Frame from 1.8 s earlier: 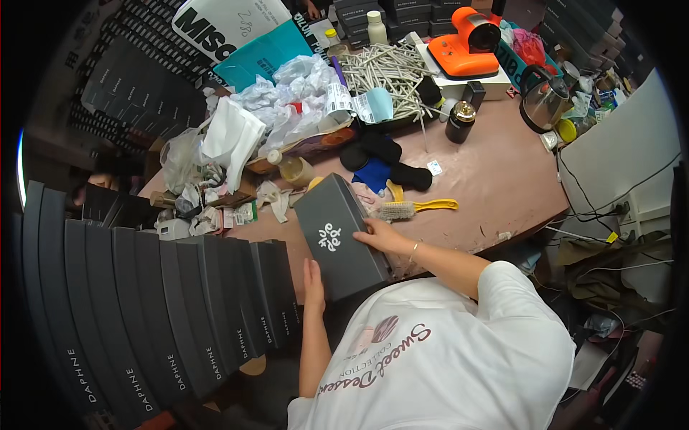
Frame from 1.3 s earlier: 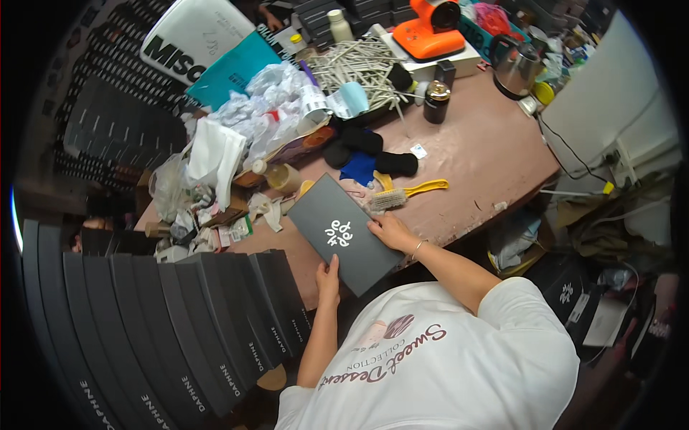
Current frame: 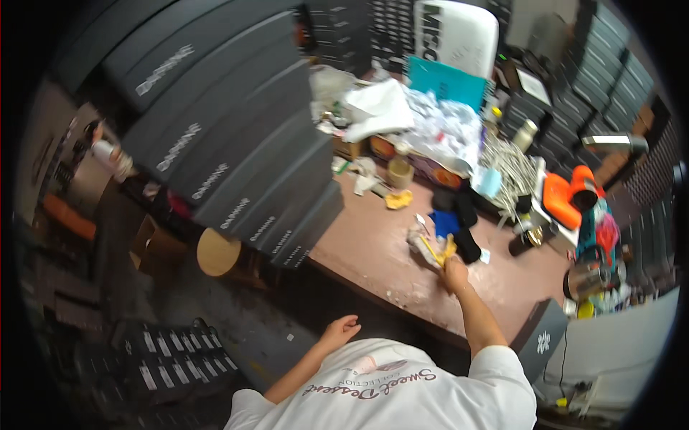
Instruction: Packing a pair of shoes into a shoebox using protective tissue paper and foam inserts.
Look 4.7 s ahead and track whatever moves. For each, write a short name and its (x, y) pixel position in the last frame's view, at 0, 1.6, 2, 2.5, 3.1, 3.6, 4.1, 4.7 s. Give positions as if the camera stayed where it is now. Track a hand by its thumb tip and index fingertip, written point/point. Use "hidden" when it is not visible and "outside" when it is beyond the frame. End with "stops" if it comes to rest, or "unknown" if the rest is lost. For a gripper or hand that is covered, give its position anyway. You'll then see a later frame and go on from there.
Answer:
dark gray shoebox base: hidden hidden (393, 258) (393, 276) (407, 252) stops
dark gray shoebox lid with white interior: hidden hidden (402, 235) (406, 254) (398, 240) (353, 232) stops
beige buckled shoe: hidden hidden hidden hidden hidden hidden (395, 280) (420, 273)
white tissue paper sheet: hidden hidden hidden hidden hidden (408, 261) (393, 239) (356, 227)
yellow-handled brush: (431, 247) (433, 212) stops
stained pale cleaning rag: (421, 245) (412, 212) stops
left hand: (361, 327)/(357, 317) (357, 240)/(371, 228) (368, 232)/(387, 231) (371, 256)/(379, 255) (371, 243)/(369, 239) (381, 272)/(393, 262) (368, 252)/(373, 225) (374, 234)/(377, 224)

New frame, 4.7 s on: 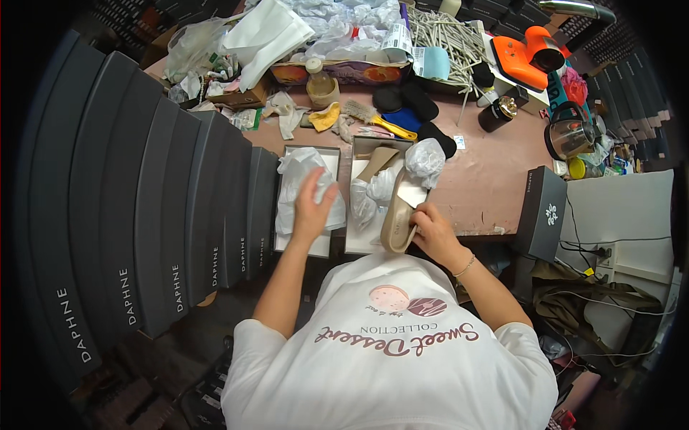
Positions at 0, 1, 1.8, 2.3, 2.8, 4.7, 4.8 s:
beige buckled shoe: (405, 204) (350, 225) (305, 201) (309, 190) (301, 215) stops
beige buckled shoe: (376, 166) (376, 166) (376, 166) (378, 166) (329, 181) (311, 179) (308, 178)
white tissue paper sheet: (307, 193) (300, 168) stops
crumpled white tissue wrap: (424, 161) (375, 181) (430, 237) (430, 237) (430, 237) hidden hidden
crumpled white tissue wrap: (363, 204) (363, 204) (363, 204) (363, 200) (338, 218) (374, 212) (373, 208)
white tissue paper piece: (383, 185) (383, 185) (383, 185) (383, 185) (368, 168) hidden hidden
white foam insert: (411, 192) (352, 216) hidden hidden hidden hidden hidden
left hand: (330, 185)/(327, 170) (335, 207)/(368, 209) (311, 199)/(291, 176) (319, 187)/(308, 174) (321, 191)/(331, 185) (311, 174)/(305, 165) (313, 171)/(303, 162)
right hand: (412, 233)/(412, 222) (413, 173)/(409, 168) (373, 208)/(374, 208) (360, 217)/(368, 194) (392, 179)/(389, 162) (379, 212)/(377, 210) (381, 204)/(380, 211)

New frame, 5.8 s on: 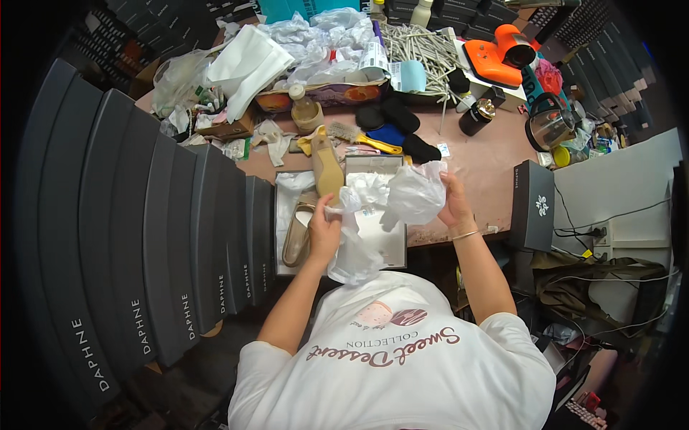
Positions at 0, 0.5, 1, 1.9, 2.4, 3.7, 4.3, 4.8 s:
crumpled white tissue wrap: (416, 193) (413, 161) (416, 97) (330, 75) (314, 68) hidden hidden hidden
crumpled white tissue wrap: (354, 249) (390, 233) (384, 200) (384, 219) (375, 204) (367, 221) (461, 211) (368, 217)
left hand: (341, 215)/(330, 196) (394, 197)/(395, 193) (406, 215)/(408, 218) (387, 224)/(382, 217) (358, 192)/(366, 195) (354, 193)/(359, 187) (368, 199)/(357, 181) (357, 193)/(346, 173)
right hand: (441, 172)/(429, 166) (436, 138)/(421, 134) (432, 57)/(427, 58) (358, 84)/(358, 85) (345, 80)/(348, 76) (374, 233)/(371, 226) (456, 205)/(448, 201) (376, 207)/(373, 198)

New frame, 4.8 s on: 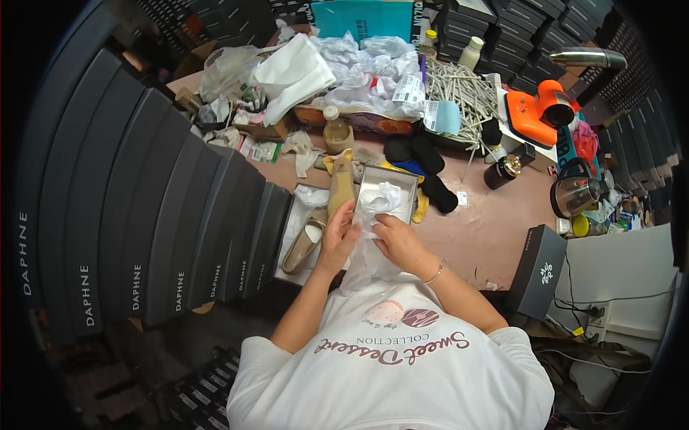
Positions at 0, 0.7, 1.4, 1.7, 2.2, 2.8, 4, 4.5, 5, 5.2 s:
crumpled white tissue wrap: (366, 249) (379, 234) (381, 232) (396, 209) (399, 218) (396, 253) (388, 261) (392, 252) (384, 227) (381, 235)
left hand: (359, 225)/(356, 203) (381, 236)/(377, 214) (358, 230)/(367, 222) (364, 216)/(368, 193) (355, 284)/(362, 253) (375, 224)/(393, 196) (385, 253)/(392, 241) (382, 255)/(392, 248) (371, 234)/(364, 219) (381, 250)/(387, 235)
right hand: (377, 241)/(376, 232) (392, 229)/(398, 220) (473, 183)/(472, 159) (389, 213)/(392, 197) (410, 193)/(412, 184) (403, 235)/(399, 193) (408, 272)/(399, 245) (412, 263)/(402, 242) (394, 248)/(395, 232) (391, 247)/(391, 234)

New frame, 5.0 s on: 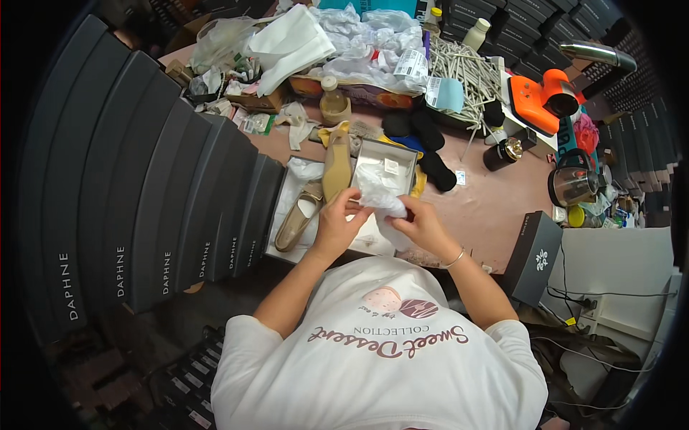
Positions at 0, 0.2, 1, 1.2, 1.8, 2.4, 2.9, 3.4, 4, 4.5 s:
beige buckled shoe: (337, 166) (337, 166) (337, 166) (337, 166) (337, 166) (337, 166) (337, 166) (337, 176) (380, 202) (361, 221)
crumpled white tissue wrap: (382, 202) (379, 211) (388, 231) (384, 235) (383, 245) (379, 235) (367, 196) hidden hidden hidden
white foam insert: hidden hidden hidden hidden hidden hidden hidden hidden (360, 191) (352, 208)
left hand: (368, 209)/(362, 193) (380, 226)/(385, 211) (378, 238)/(388, 212) (376, 247)/(385, 214) (394, 256)/(395, 237) (390, 245)/(387, 232) (374, 205)/(367, 185) (324, 191)/(314, 179) (351, 207)/(363, 188) (353, 201)/(343, 182)
right hand: (392, 225)/(393, 208) (389, 224)/(390, 210) (390, 228)/(391, 227) (388, 232)/(384, 229) (398, 242)/(399, 226) (387, 229)/(385, 227) (374, 212)/(373, 198) (365, 138)/(363, 128) (417, 177)/(380, 181) (377, 238)/(372, 199)

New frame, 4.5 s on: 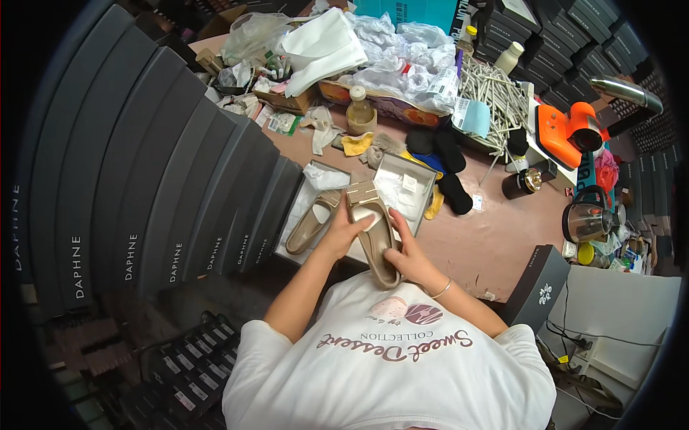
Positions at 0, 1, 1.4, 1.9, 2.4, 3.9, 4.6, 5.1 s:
beige buckled shoe: (312, 223) (312, 223) (312, 223) (312, 223) (312, 223) (348, 250) (345, 260) (353, 255)
beige buckled shoe: (374, 234) (377, 242) (385, 239) (383, 237) (387, 233) (382, 199) stops
white foam insert: (366, 220) (385, 232) (391, 228) (386, 233) (384, 219) hidden hidden hidden
white foam insert: (321, 213) (321, 213) (321, 213) (321, 213) (321, 213) (350, 224) (350, 238) (351, 248)
left hand: (369, 214)/(361, 193) (354, 220)/(372, 218) (361, 216)/(385, 216) (365, 213)/(379, 212) (369, 215)/(383, 213) (323, 214)/(351, 213) (313, 241)/(331, 232) (327, 237)/(353, 230)
right hand: (386, 254)/(387, 214) (403, 234)/(399, 224) (411, 224)/(410, 218) (399, 256)/(399, 252) (392, 232)/(395, 227) (348, 236)/(350, 192) (363, 237)/(357, 232) (377, 255)/(360, 243)

